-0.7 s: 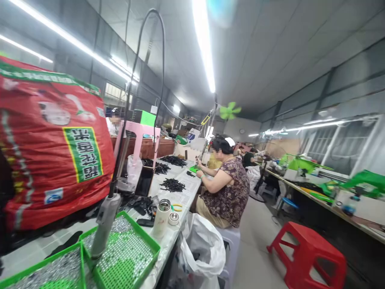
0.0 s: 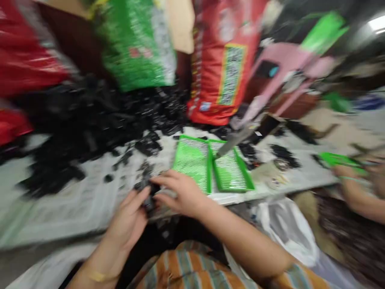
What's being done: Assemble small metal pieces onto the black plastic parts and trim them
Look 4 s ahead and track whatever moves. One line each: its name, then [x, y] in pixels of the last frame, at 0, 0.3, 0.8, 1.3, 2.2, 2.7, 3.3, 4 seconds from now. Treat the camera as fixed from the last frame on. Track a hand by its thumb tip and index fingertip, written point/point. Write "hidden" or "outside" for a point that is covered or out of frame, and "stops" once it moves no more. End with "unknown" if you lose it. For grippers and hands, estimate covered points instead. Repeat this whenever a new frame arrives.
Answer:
black plastic clip assembly with round socket: [148, 195] [144, 197] [144, 195] [154, 196] [192, 193] [193, 192] [195, 190] [196, 190]
grey electric screwdriver: [236, 140] [236, 140] [236, 140] [236, 140] [266, 151] [258, 155] [286, 156] [267, 163]
left hand: [157, 182]/[161, 178] [143, 191]/[148, 190] [147, 194]/[149, 187] [151, 191]/[155, 196] [193, 190]/[193, 191] [193, 189]/[195, 189] [196, 186]/[196, 188] [198, 184]/[197, 189]
right hand: [154, 201]/[149, 184] [155, 201]/[149, 186] [151, 203]/[154, 190] [154, 201]/[162, 193] [257, 149]/[251, 145] [253, 153]/[241, 152] [282, 156]/[260, 150] [264, 167]/[234, 159]

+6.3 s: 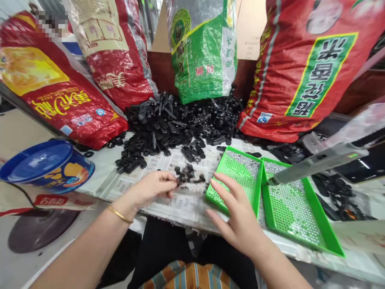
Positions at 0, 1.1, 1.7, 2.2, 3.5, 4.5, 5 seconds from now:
black plastic part with round-tipped arms: [179, 180] [141, 200] [161, 201] [157, 205] [160, 211] stops
left hand: [177, 184]/[175, 185] [145, 193]/[145, 198] [160, 201]/[157, 197] [156, 202]/[154, 201] [160, 203]/[164, 202] stops
right hand: [215, 210]/[212, 185] [171, 168]/[170, 169] [167, 193]/[163, 193] [162, 198]/[161, 197] [161, 199]/[164, 200] [165, 202]/[164, 201] [165, 204]/[164, 202]

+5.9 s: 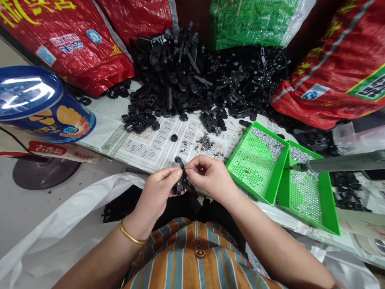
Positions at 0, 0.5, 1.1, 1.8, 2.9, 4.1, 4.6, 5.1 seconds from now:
black plastic part with round-tipped arms: [182, 178] [182, 179] [183, 178] [176, 171] [172, 169] [183, 156] [185, 159] [185, 161]
left hand: [184, 170]/[186, 171] [185, 170]/[186, 173] [185, 171]/[186, 171] [175, 163]/[176, 163] [177, 171]/[178, 169] [196, 161]/[194, 159] [190, 166]/[194, 161] [193, 167]/[193, 158]
right hand: [188, 173]/[188, 173] [186, 171]/[189, 171] [192, 172]/[188, 172] [183, 181]/[186, 177] [215, 153]/[210, 154] [195, 160]/[195, 160] [197, 170]/[199, 169] [195, 170]/[196, 169]

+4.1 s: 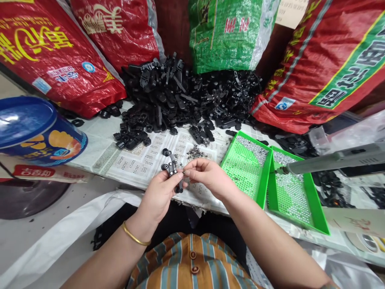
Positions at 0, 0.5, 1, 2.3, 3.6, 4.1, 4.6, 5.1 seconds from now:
black plastic part with round-tipped arms: [173, 169] [175, 172] [174, 174] [176, 175] [176, 177] stops
left hand: [184, 173]/[183, 171] [180, 178]/[184, 173] [182, 179]/[183, 170] [186, 183]/[185, 173] [186, 184]/[184, 174] [188, 183]/[185, 174] [187, 184]/[186, 177] [187, 186]/[187, 178]
right hand: [183, 172]/[184, 172] [185, 182]/[188, 181] [184, 182]/[186, 181] [187, 184]/[186, 183] [186, 187]/[187, 186] [188, 182]/[188, 183] [188, 181]/[190, 183] [190, 185]/[188, 186]

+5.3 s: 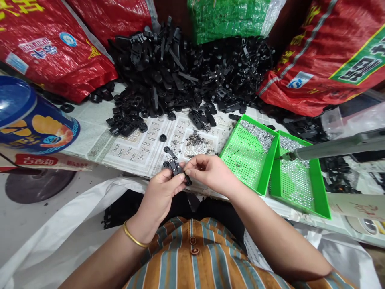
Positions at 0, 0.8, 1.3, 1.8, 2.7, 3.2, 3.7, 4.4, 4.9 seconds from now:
black plastic part with round-tipped arms: [176, 165] [177, 168] [197, 181] [217, 181] [216, 170] [212, 176] [208, 173] [202, 177] [198, 174]
black plastic oblong clip: hidden hidden hidden hidden [196, 158] [191, 165] [191, 163] [189, 174] [189, 172]
left hand: [187, 174]/[185, 166] [187, 175]/[185, 169] [199, 181]/[202, 186] [197, 122]/[207, 122] [211, 161]/[203, 156] [199, 158]/[199, 155] [196, 167]/[191, 155] [188, 168]/[194, 163] [191, 171]/[195, 164]
right hand: [188, 173]/[187, 174] [187, 172]/[189, 173] [196, 165]/[183, 169] [212, 166]/[206, 166] [215, 164]/[212, 160] [210, 169]/[208, 169] [205, 165]/[205, 164] [197, 167]/[194, 168] [193, 167]/[194, 168]

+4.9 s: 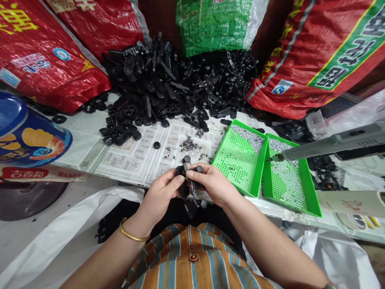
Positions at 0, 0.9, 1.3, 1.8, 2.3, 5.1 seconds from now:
black plastic part with round-tipped arms: [191, 179] [190, 179] [184, 175] [184, 175] [183, 174] [174, 175]
black plastic oblong clip: [182, 178] [183, 173] [170, 164] [169, 167] [169, 164] [164, 164]
left hand: [184, 176]/[188, 169] [188, 174]/[190, 164] [185, 173]/[178, 159] [184, 174]/[174, 159] [182, 172]/[175, 157] [175, 167]/[163, 159]
right hand: [185, 173]/[187, 173] [185, 173]/[188, 170] [192, 178]/[193, 168] [186, 182]/[191, 180] [184, 184]/[188, 180] [214, 111]/[208, 107]

